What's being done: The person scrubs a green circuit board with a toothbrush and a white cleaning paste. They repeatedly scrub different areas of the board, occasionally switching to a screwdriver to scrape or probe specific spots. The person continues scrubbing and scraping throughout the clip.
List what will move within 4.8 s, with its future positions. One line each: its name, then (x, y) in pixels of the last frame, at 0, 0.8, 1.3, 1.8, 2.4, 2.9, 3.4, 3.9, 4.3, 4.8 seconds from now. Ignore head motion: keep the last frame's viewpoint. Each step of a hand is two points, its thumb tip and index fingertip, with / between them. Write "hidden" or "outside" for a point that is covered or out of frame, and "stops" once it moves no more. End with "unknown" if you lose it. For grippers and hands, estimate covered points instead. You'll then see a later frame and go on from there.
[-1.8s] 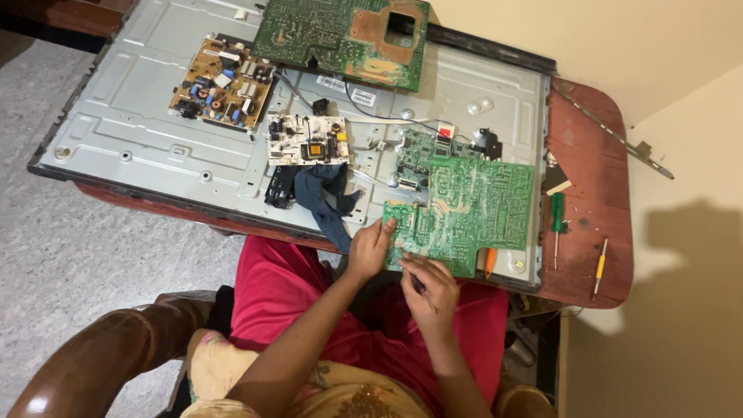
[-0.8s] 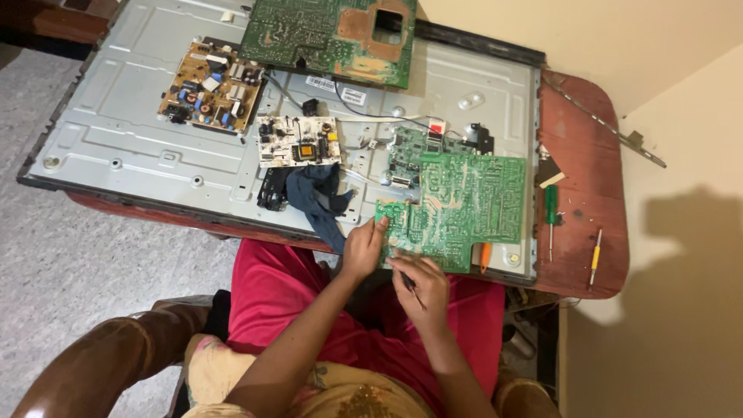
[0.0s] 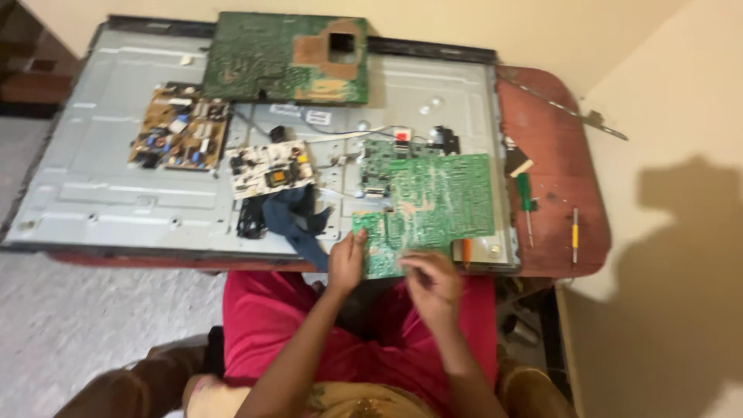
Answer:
orange toothbrush: (466, 246) (504, 255) (434, 258) (395, 282) (412, 291) (398, 269) (433, 293) (510, 227) (479, 248) (479, 248)
metal scraper tool with dark red grip: (423, 278) hidden hidden hidden hidden hidden hidden hidden (501, 250) (414, 283)
left hand: (361, 230)/(363, 240) (361, 230)/(362, 237) (366, 231)/(378, 236) (367, 228)/(376, 236) (362, 227)/(372, 234) stops
right hand: (410, 266)/(405, 259) (508, 280)/(515, 274) (463, 281)/(454, 271) (429, 291)/(420, 285) (436, 301)/(430, 299) (426, 290)/(420, 282) (460, 303)/(457, 293) (517, 254)/(518, 242) (491, 250)/(495, 237) (406, 284)/(402, 264)

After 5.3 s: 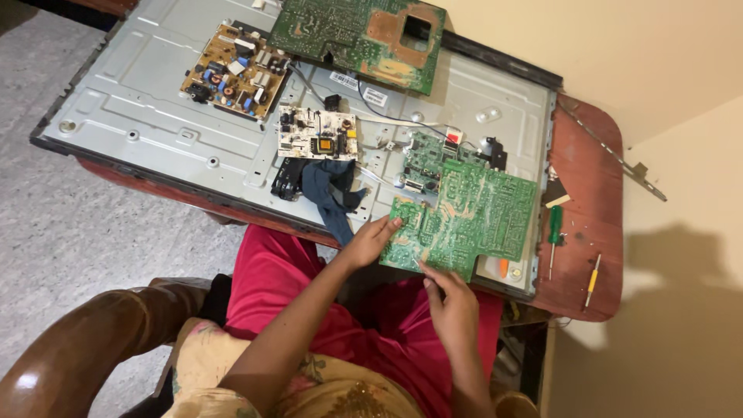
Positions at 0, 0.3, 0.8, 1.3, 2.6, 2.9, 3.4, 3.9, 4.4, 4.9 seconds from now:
metal scraper tool with dark red grip: (438, 287) hidden hidden hidden hidden hidden (420, 270) hidden hidden hidden

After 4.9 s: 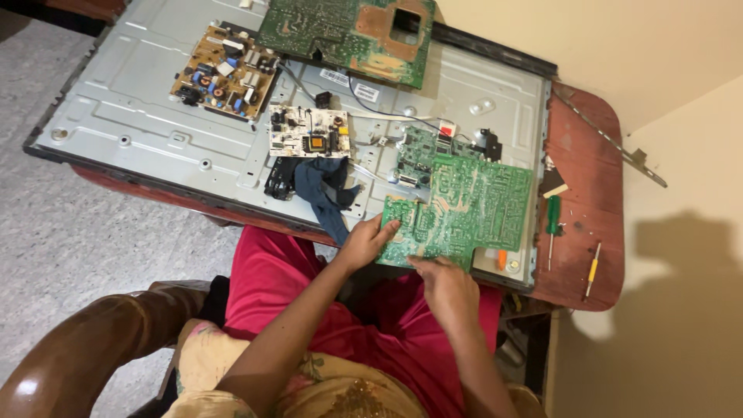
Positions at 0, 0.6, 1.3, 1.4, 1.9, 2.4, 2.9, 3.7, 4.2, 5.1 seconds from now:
metal scraper tool with dark red grip: hidden (448, 278) (447, 250) (439, 251) (422, 250) (418, 255) (432, 248) (421, 255) (420, 256) (414, 262)
right hand: (420, 268)/(407, 258) (457, 260)/(436, 264) (439, 243)/(436, 245) (418, 247)/(426, 247) (401, 247)/(403, 242) (397, 249)/(398, 245) (408, 244)/(409, 238) (403, 251)/(404, 243) (400, 251)/(403, 243) (398, 255)/(400, 249)

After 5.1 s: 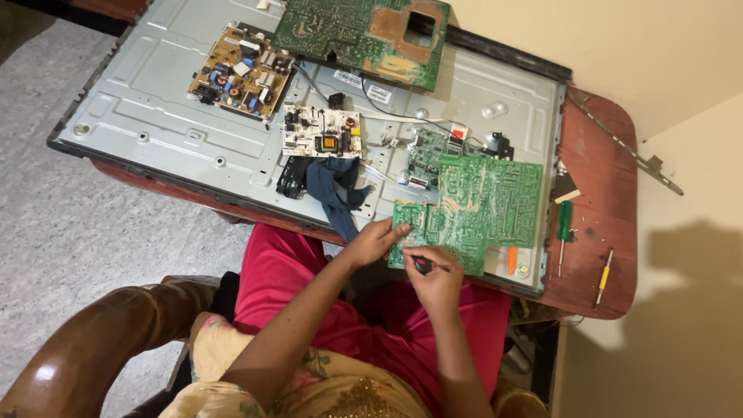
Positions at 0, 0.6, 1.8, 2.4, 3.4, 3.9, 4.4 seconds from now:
metal scraper tool with dark red grip: (423, 262) (426, 267) (431, 253) (429, 259) (430, 261) (467, 277) (504, 282)
left hand: (406, 228)/(404, 234) (397, 229)/(407, 228) (395, 226)/(405, 221) (397, 227)/(403, 228) (395, 229)/(404, 224) (390, 230)/(394, 229) (395, 235)/(404, 229)
right hand: (407, 255)/(409, 250) (410, 259)/(415, 252) (413, 248)/(416, 246) (410, 253)/(414, 249) (412, 253)/(415, 251) (450, 265)/(447, 264) (492, 282)/(502, 290)

